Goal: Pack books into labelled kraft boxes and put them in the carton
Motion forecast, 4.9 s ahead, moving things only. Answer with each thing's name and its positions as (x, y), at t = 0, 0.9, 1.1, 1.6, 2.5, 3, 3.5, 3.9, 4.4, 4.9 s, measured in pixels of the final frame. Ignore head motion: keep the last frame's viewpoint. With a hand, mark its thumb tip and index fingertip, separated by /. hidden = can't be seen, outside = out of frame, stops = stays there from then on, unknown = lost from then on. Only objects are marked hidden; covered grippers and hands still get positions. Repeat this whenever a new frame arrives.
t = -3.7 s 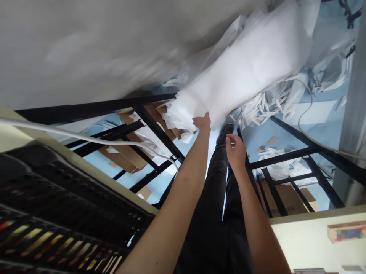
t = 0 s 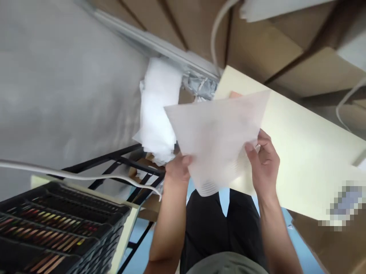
white foam wrapping sheet: (217, 139) (313, 171) (313, 173) (329, 181) (289, 159) (292, 158) stops
pink book with rainbow cover picture: (236, 96) (236, 96) (236, 96) (236, 96) (236, 96) (236, 96) (236, 96) (233, 115) (267, 144) (281, 154)
left hand: (194, 137)/(201, 136) (295, 167)/(300, 153) (293, 166)/(296, 155) (297, 166)/(300, 160) (265, 148)/(259, 148) (286, 171)/(287, 155) (251, 136)/(247, 121) (228, 119)/(219, 112) (273, 152)/(256, 157) (272, 157)/(269, 155)
right hand: (247, 144)/(247, 147) (331, 182)/(321, 179) (336, 184)/(325, 181) outside/(350, 187) (285, 158)/(296, 146) (287, 156)/(297, 145) (251, 141)/(258, 124) (232, 131)/(236, 116) (273, 157)/(284, 142) (291, 163)/(292, 154)

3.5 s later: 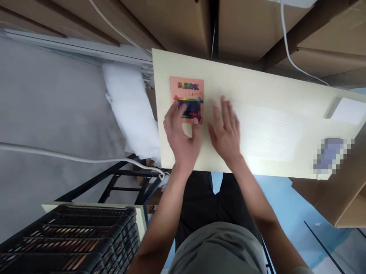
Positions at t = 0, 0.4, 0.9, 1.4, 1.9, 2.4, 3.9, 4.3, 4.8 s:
white foam wrapping sheet: (266, 131) (266, 131) (266, 131) (266, 131) (264, 129) (266, 130) (278, 134) (280, 132) (285, 136)
pink book with rainbow cover picture: (188, 100) (186, 101) (222, 124) (251, 128) (248, 129) (248, 129) (275, 133) (277, 133) (284, 134)
left hand: (198, 120)/(191, 105) (178, 109)/(170, 103) (220, 130)/(210, 140) (239, 134)/(238, 132) (228, 131)/(225, 130) (230, 131)/(228, 132) (277, 148)/(285, 135) (274, 146)/(277, 136) (287, 140)/(280, 136)
right hand: (210, 124)/(212, 104) (189, 119)/(188, 102) (229, 135)/(238, 116) (261, 134)/(260, 125) (260, 135)/(259, 129) (259, 135)/(258, 133) (290, 128)/(289, 117) (284, 139)/(281, 130) (280, 141)/(277, 133)

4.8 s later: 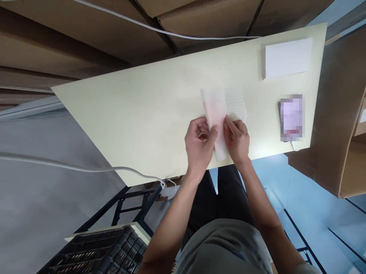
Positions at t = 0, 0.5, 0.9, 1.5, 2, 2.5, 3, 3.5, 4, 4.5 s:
white foam wrapping sheet: (220, 120) (240, 113) (236, 117) (132, 130) (79, 119) (85, 116) (87, 127) stops
pink book with rainbow cover picture: (216, 118) (243, 111) (236, 116) (118, 132) (65, 125) (80, 120) (88, 125) stops
left hand: (217, 125)/(211, 122) (230, 121)/(225, 112) (228, 122)/(225, 116) (121, 141)/(120, 127) (84, 136)/(75, 129) (95, 134)/(87, 124) (70, 248)/(64, 237) outside outside outside
right hand: (226, 125)/(222, 117) (256, 120)/(252, 115) (247, 123)/(245, 119) (141, 139)/(148, 129) (101, 137)/(106, 130) (111, 133)/(113, 120) (93, 170)/(99, 151) outside outside outside

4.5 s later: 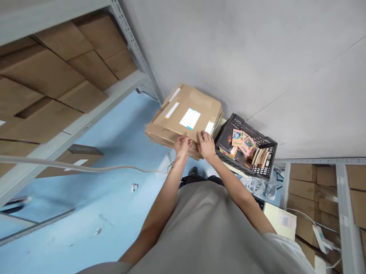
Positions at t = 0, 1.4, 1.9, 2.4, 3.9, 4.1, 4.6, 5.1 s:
kraft box with white labels: (190, 116) (306, 263) outside outside outside outside outside outside
left hand: (189, 133)/(185, 137) (305, 243)/(300, 229) (302, 261)/(303, 258) (311, 264)/(308, 263) outside outside/(315, 268) outside outside/(305, 268)
right hand: (199, 142)/(198, 132) outside outside outside outside outside outside outside

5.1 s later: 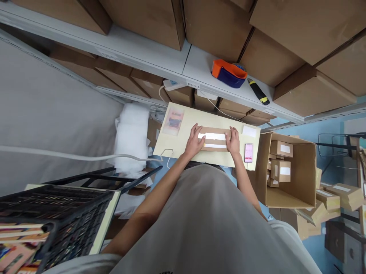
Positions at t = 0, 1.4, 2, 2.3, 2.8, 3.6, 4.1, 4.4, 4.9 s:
orange and blue tape dispenser: (229, 74) (229, 74) (229, 74) (229, 74) (227, 73) (217, 121) (212, 136) (214, 144) (217, 148)
left hand: (204, 135)/(202, 126) (205, 136)/(205, 130) (209, 137)/(205, 128) (208, 137)/(205, 127) (218, 101)/(222, 97) (211, 132)/(210, 129) (201, 136)/(201, 129) (204, 135)/(204, 130) (209, 140)/(208, 141)
right hand: (227, 132)/(229, 126) (228, 137)/(228, 134) (228, 135)/(229, 131) (226, 135)/(229, 131) (231, 89)/(235, 77) (211, 130)/(213, 124) (210, 144)/(211, 138) (214, 152)/(215, 147) (217, 156)/(219, 149)

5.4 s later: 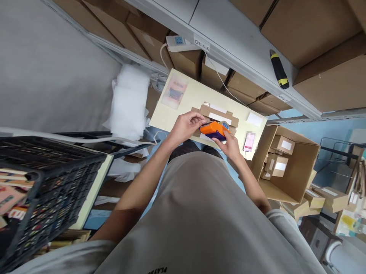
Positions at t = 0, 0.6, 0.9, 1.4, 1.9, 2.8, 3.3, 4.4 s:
kraft box with white labels: (215, 122) (215, 122) (215, 122) (210, 122) (207, 121) (219, 126) (221, 130) (224, 131)
orange and blue tape dispenser: (214, 130) (228, 137) (227, 124) (225, 124) (224, 126) (219, 125) (234, 136) (242, 145)
left hand: (206, 120)/(204, 120) (193, 112)/(190, 113) (190, 111)/(190, 112) (198, 114)/(196, 116) (200, 111)/(202, 104) (209, 112)/(210, 108) (212, 114)/(212, 111) (212, 114)/(212, 111)
right hand: (211, 138)/(216, 133) (226, 140)/(229, 138) (223, 125)/(229, 128) (218, 124)/(227, 128) (217, 126)/(224, 128) (218, 129)/(226, 130) (236, 138)/(241, 142) (242, 148)/(247, 152)

